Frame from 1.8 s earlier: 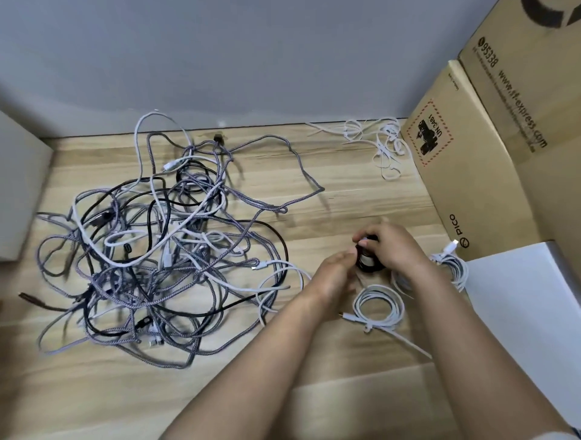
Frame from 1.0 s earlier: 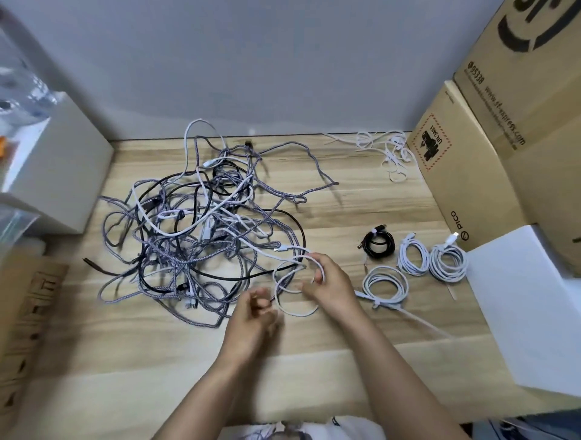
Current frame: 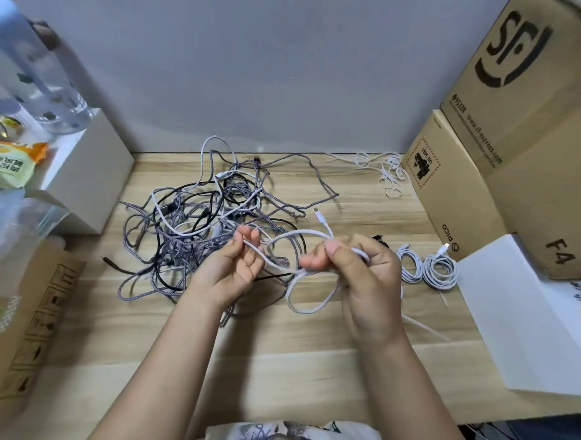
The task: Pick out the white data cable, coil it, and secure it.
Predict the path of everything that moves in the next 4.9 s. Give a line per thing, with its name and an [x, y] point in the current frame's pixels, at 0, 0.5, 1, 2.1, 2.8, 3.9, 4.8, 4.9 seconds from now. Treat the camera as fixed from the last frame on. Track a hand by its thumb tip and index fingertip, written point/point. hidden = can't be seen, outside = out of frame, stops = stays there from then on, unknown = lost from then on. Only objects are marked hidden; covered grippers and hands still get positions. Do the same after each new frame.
white data cable: [307, 268] [286, 270] [307, 287] [307, 331] [321, 310] [304, 292] [270, 256] [272, 257]
left hand: [246, 231]/[248, 225] [280, 244]/[300, 247] [277, 250]/[285, 254] [292, 235]/[304, 240] [315, 282]/[324, 302] [312, 260]/[327, 229] [280, 227]/[301, 211] [283, 230]/[296, 213]
right hand: [318, 245]/[318, 266] [273, 260]/[277, 252] [313, 279]/[305, 278] [292, 288]/[283, 302] [304, 295]/[316, 271] [289, 312]/[291, 317] [281, 299]/[281, 327] [279, 305]/[286, 325]

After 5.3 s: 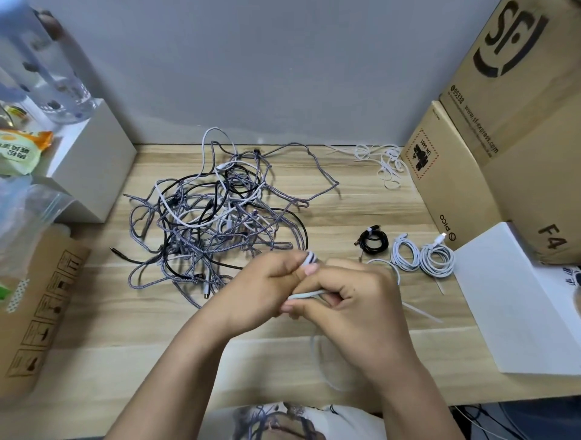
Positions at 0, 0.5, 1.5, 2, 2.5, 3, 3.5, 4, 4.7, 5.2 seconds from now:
white data cable: [309, 277] [306, 257] [295, 285] [247, 211] [292, 256] [304, 284] [324, 279] [328, 237] [315, 178] [307, 172]
left hand: [317, 268]/[320, 287] [301, 238]/[322, 276] [285, 220]/[334, 311] [251, 186]/[284, 171] [305, 248]/[321, 260] [325, 251]/[311, 314] [337, 237]/[312, 313] [307, 181]/[336, 250] [297, 163]/[303, 187] [292, 164]/[300, 187]
right hand: [278, 300]/[286, 300] [322, 245]/[310, 243] [307, 268]/[319, 273] [276, 283]/[270, 304] [268, 295]/[271, 304] [322, 266]/[301, 265] [320, 246]/[323, 295] [324, 200]/[320, 257] [377, 165]/[375, 169] [397, 192]/[402, 197]

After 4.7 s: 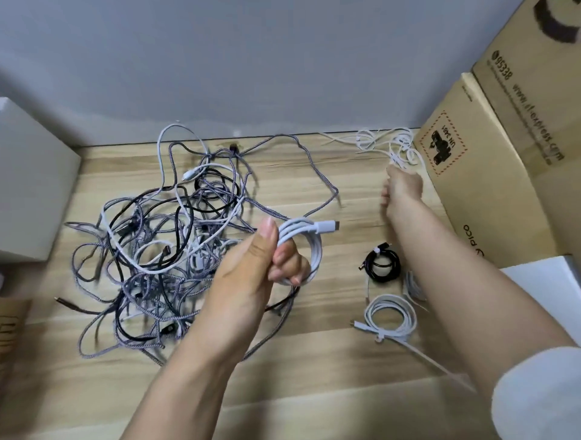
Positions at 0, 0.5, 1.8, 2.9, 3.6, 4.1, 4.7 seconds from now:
white data cable: [301, 247] [290, 231] [290, 421] outside [280, 426] [284, 438] [286, 437]
translucent white zip tie: hidden hidden [323, 399] outside outside outside outside
left hand: [273, 220]/[284, 269] [267, 218]/[281, 256] outside/[291, 436] outside outside/[277, 437] [294, 419]/outside [296, 410]/outside
right hand: [386, 165]/[383, 171] [409, 193]/[414, 197] [283, 407]/outside outside unknown

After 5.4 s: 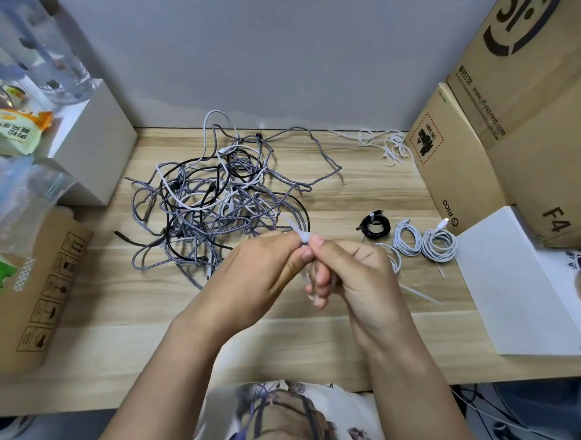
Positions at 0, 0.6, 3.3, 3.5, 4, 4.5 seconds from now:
white data cable: [309, 272] [315, 282] [310, 234] [309, 233] [329, 249] [323, 266]
translucent white zip tie: [305, 241] [324, 294] [331, 236] [335, 243] [338, 262] [337, 273]
left hand: [314, 243]/[304, 265] [324, 262]/[313, 278] [308, 232]/[313, 239] [303, 247]/[313, 252] [318, 261]/[328, 276] [310, 248]/[337, 291]
right hand: [300, 234]/[320, 285] [298, 237]/[297, 243] [390, 180]/[380, 206] [375, 199]/[389, 233] [365, 251]/[396, 252] [346, 264]/[380, 274]

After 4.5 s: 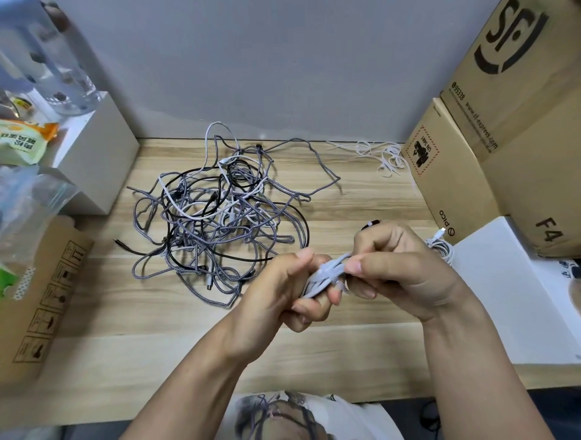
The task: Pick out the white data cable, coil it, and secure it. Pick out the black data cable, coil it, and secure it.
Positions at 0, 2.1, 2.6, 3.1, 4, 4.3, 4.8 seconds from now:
white data cable: [325, 275] [325, 282] [346, 300] [360, 299] [365, 293] stops
translucent white zip tie: [340, 281] [294, 264] [343, 286] [344, 315] [329, 307] stops
long black data cable: [252, 243] [252, 243] [252, 243] [252, 243] [252, 243] [268, 252] [270, 225]
left hand: [313, 257]/[339, 299] [338, 296]/[345, 303] [340, 292]/[342, 280] [342, 272]/[353, 281] [257, 282]/[267, 278] [267, 267]/[278, 266] [295, 232]/[307, 229]
right hand: [348, 273]/[381, 282] [330, 272]/[312, 266] [346, 288]/[342, 279] [368, 288]/[366, 283] [281, 266]/[273, 247] [275, 260]/[278, 263] [280, 231]/[281, 249]

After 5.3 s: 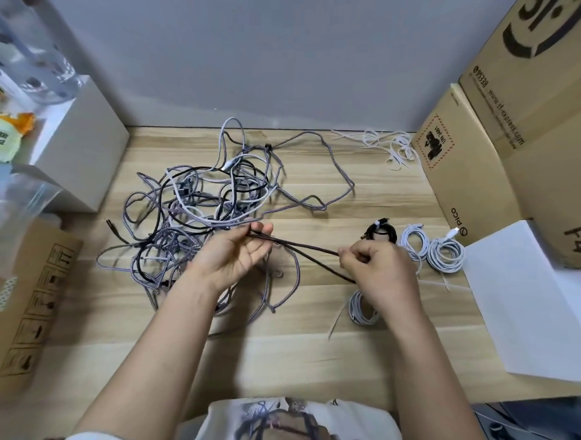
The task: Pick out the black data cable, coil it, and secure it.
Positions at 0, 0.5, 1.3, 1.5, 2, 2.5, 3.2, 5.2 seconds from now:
long black data cable: [300, 249] [288, 263] [272, 240] [263, 242] [283, 241] [289, 229] [288, 223] [244, 212]
tangle of grey, white and black cables: [207, 216] [211, 220] [198, 212] [198, 214] [198, 215] [200, 220] [200, 225] [199, 202]
left hand: [267, 220]/[261, 224] [269, 237]/[285, 231] [246, 189]/[250, 182] [259, 200]/[262, 196] [248, 188]/[259, 185] [259, 207]/[270, 206] [265, 200]/[277, 205] [223, 160]/[234, 163]
right hand: [340, 249]/[344, 264] [270, 244]/[266, 245] [276, 218]/[284, 227] [255, 229]/[257, 230] [263, 185]/[275, 221] [273, 211]/[275, 218] [259, 200]/[270, 214] [237, 203]/[274, 221]

